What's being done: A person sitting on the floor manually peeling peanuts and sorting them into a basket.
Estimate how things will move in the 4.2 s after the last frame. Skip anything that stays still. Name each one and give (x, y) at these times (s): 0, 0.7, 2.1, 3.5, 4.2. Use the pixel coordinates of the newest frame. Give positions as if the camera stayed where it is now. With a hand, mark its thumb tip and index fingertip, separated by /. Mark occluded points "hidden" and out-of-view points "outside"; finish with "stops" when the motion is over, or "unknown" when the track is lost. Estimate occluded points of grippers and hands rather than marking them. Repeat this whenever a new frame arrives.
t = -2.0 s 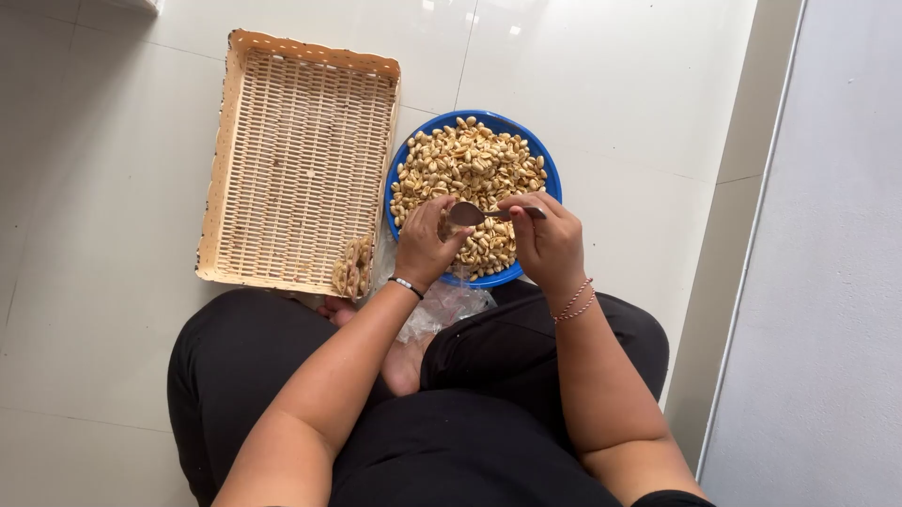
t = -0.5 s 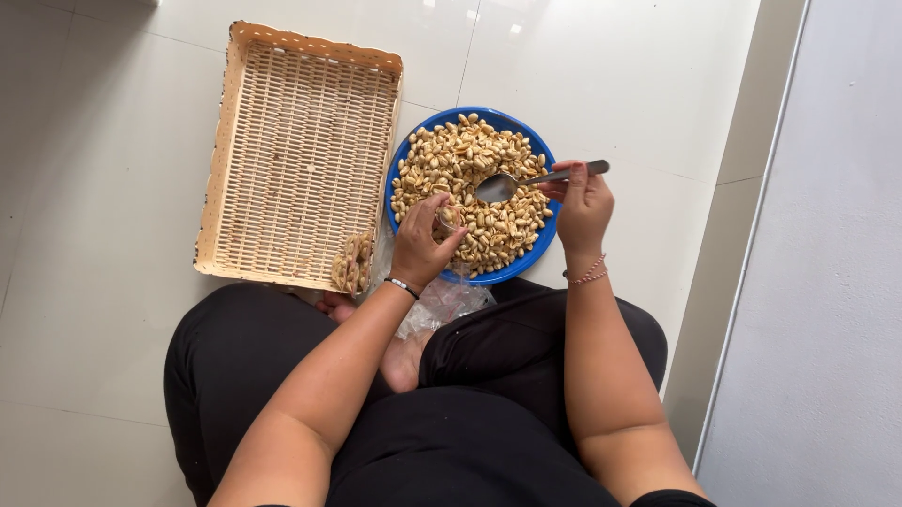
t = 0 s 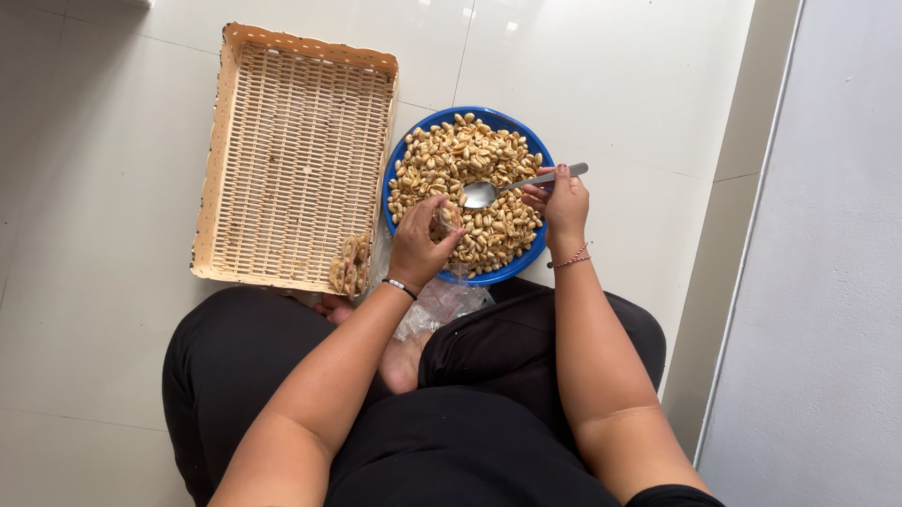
metal spoon: (523, 183) (520, 197) (548, 179) (504, 205) (504, 205)
left hand: (465, 232)/(445, 196) (467, 228)/(445, 197) (454, 228)/(440, 203) (443, 232)/(442, 220) (442, 227)/(442, 222)
right hand: (569, 165)/(542, 173) (555, 185)/(529, 190) (574, 176)/(555, 177) (456, 235)/(458, 221) (457, 234)/(458, 226)

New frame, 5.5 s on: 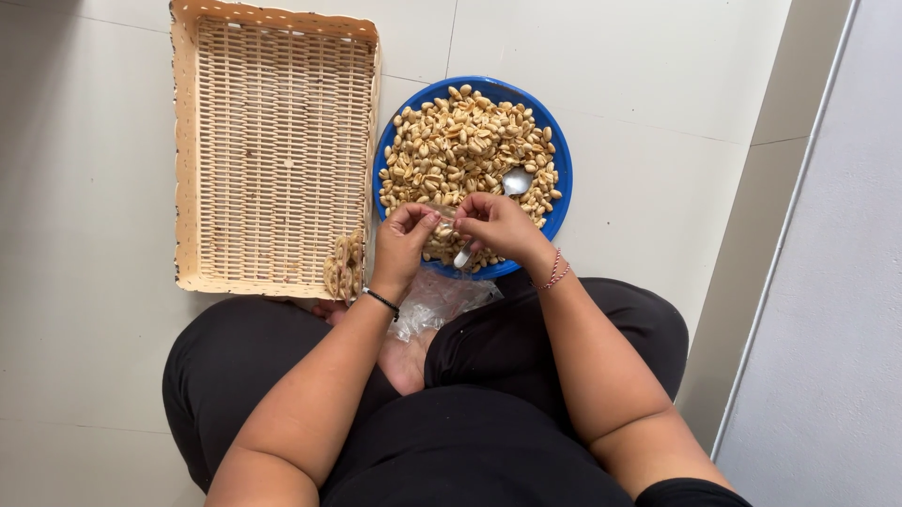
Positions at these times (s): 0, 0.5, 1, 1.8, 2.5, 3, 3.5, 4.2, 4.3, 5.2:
small clear peanut bag: (444, 225) (445, 227) (444, 233) (445, 196) (437, 205) (445, 211) (450, 211) (449, 203) (445, 204) hidden
left hand: (438, 215)/(435, 213) (446, 214)/(447, 211) (442, 217)/(442, 217) (442, 214)/(425, 195) (442, 216)/(436, 204) (451, 218)/(442, 202) (445, 214)/(426, 192) (444, 218)/(437, 206) (441, 216)/(436, 210) (318, 220)/(308, 220)
right hand: (455, 226)/(459, 225) (457, 227)/(458, 222) (448, 226)/(452, 221) (445, 224)/(458, 214) (453, 223)/(457, 211) (449, 223)/(455, 214) (450, 228)/(459, 210) (452, 214)/(451, 199) (450, 215)/(450, 202) (424, 251)/(424, 245)

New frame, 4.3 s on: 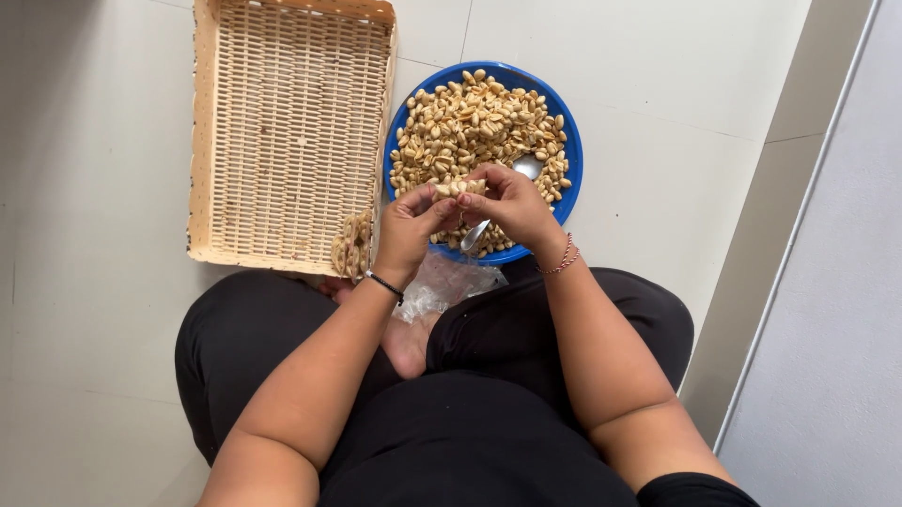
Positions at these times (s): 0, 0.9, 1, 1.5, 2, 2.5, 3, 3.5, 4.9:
small clear peanut bag: (458, 187) hidden hidden hidden (335, 239) stops
small clear peanut bag: hidden hidden hidden hidden (436, 218) (416, 191) (441, 215) (429, 210) (425, 201)
left hand: (453, 200)/(448, 195) (331, 202)/(321, 202) (330, 204)/(322, 207) (359, 202)/(335, 184) (420, 202)/(425, 198) (431, 196)/(396, 181) (432, 208)/(432, 211) (445, 219)/(430, 202) (446, 215)/(428, 173)
right hand: (462, 199)/(463, 186) (434, 237)/(435, 230) (438, 240)/(438, 231) (444, 236)/(448, 234) (456, 198)/(453, 191) (447, 203)/(452, 203) (446, 211)/(454, 215) (453, 209)/(444, 210) (517, 168)/(524, 172)

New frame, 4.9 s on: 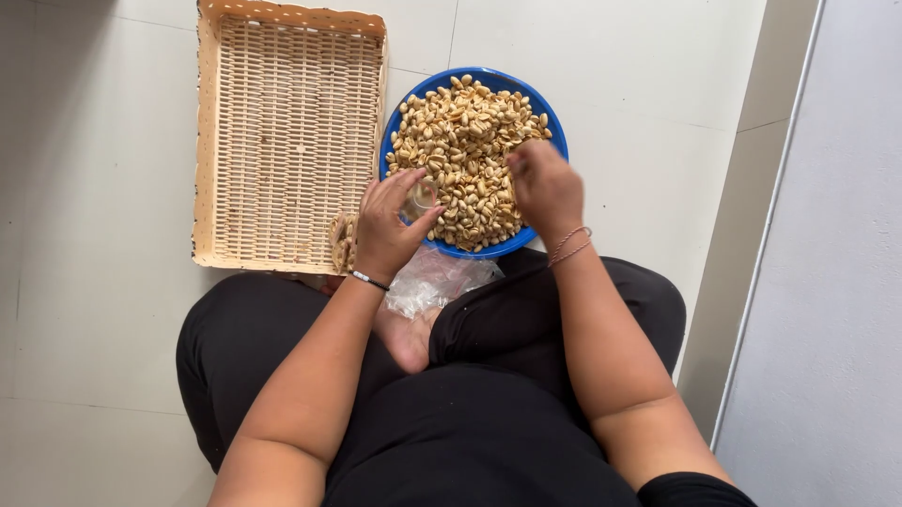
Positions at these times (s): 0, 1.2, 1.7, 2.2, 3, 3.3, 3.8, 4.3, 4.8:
metal spoon: hidden (543, 162) (549, 152) (542, 152) (530, 151) (518, 157) (508, 168) (507, 179) (495, 191)
small clear peanut bag: (421, 197) (422, 203) (422, 204) (425, 202) (451, 185) (457, 191) (463, 191) (464, 188) (454, 193)
left hand: (443, 209)/(423, 169) (447, 217)/(426, 172) (446, 218)/(426, 174) (446, 216)/(426, 176) (453, 199)/(442, 161) (460, 198)/(454, 162) (470, 204)/(459, 166) (478, 201)/(462, 164) (471, 199)/(454, 163)
right hand: (510, 159)/(517, 164) (582, 136)/(558, 151) (593, 128)/(563, 145) (596, 123)/(566, 140) (583, 113)/(553, 137) (565, 119)/(539, 142) (543, 136)/(522, 163) (531, 170)/(520, 185) (512, 190)/(505, 206)

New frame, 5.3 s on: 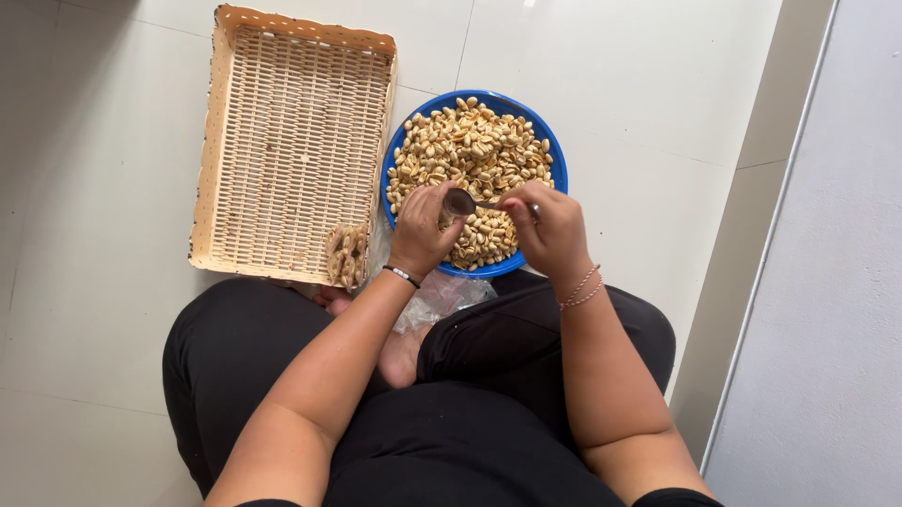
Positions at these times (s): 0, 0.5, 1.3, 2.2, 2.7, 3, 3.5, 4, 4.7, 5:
metal spoon: (489, 206) (541, 174) (536, 177) (540, 176) (523, 182) (500, 199) (504, 207) (487, 219) (536, 182) (547, 182)
right hand: (509, 198)/(500, 208) (569, 153)/(548, 167) (581, 150)/(551, 166) (602, 146)/(568, 162) (581, 150)/(546, 170) (527, 176)/(505, 196) (531, 204)/(513, 214) (505, 231)/(492, 231) (571, 152)/(549, 175) (596, 152)/(567, 171)

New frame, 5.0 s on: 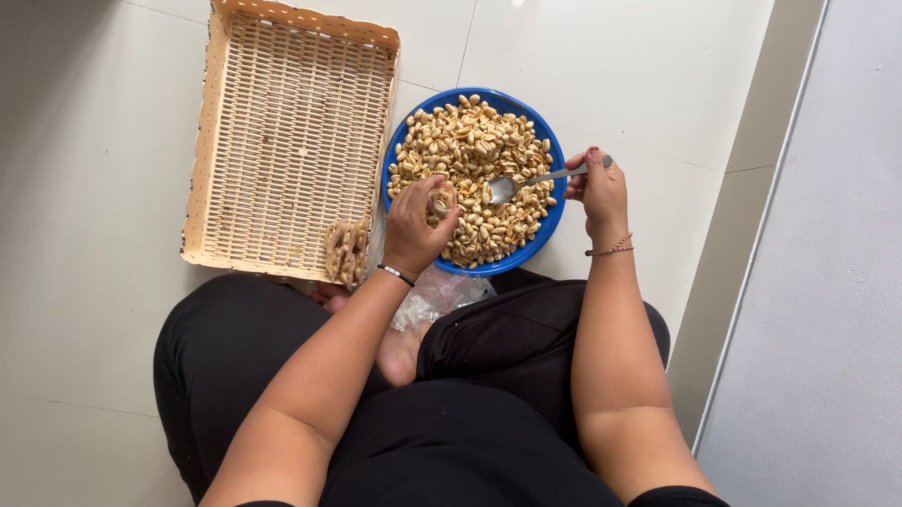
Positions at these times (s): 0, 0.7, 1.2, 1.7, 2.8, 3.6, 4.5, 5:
metal spoon: (547, 176) (539, 180) (504, 199) (529, 184) (505, 174) stops
small clear peanut bag: (443, 203) (452, 200) (447, 205) (443, 202) (456, 219) (448, 211) (445, 217) (446, 218)
left hand: (458, 210)/(443, 175) (459, 212)/(448, 181) (463, 214)/(450, 183) (465, 213)/(445, 178) (453, 200)/(448, 204) (459, 225)/(452, 202) (447, 211)/(443, 198) (444, 209)/(444, 202)
right hand: (599, 148)/(569, 166) (603, 152)/(564, 172) (534, 196)/(512, 206) (590, 157)/(553, 176) (482, 234)/(481, 216) (453, 218)/(456, 198) (455, 217)/(456, 210) (455, 214)/(459, 213)

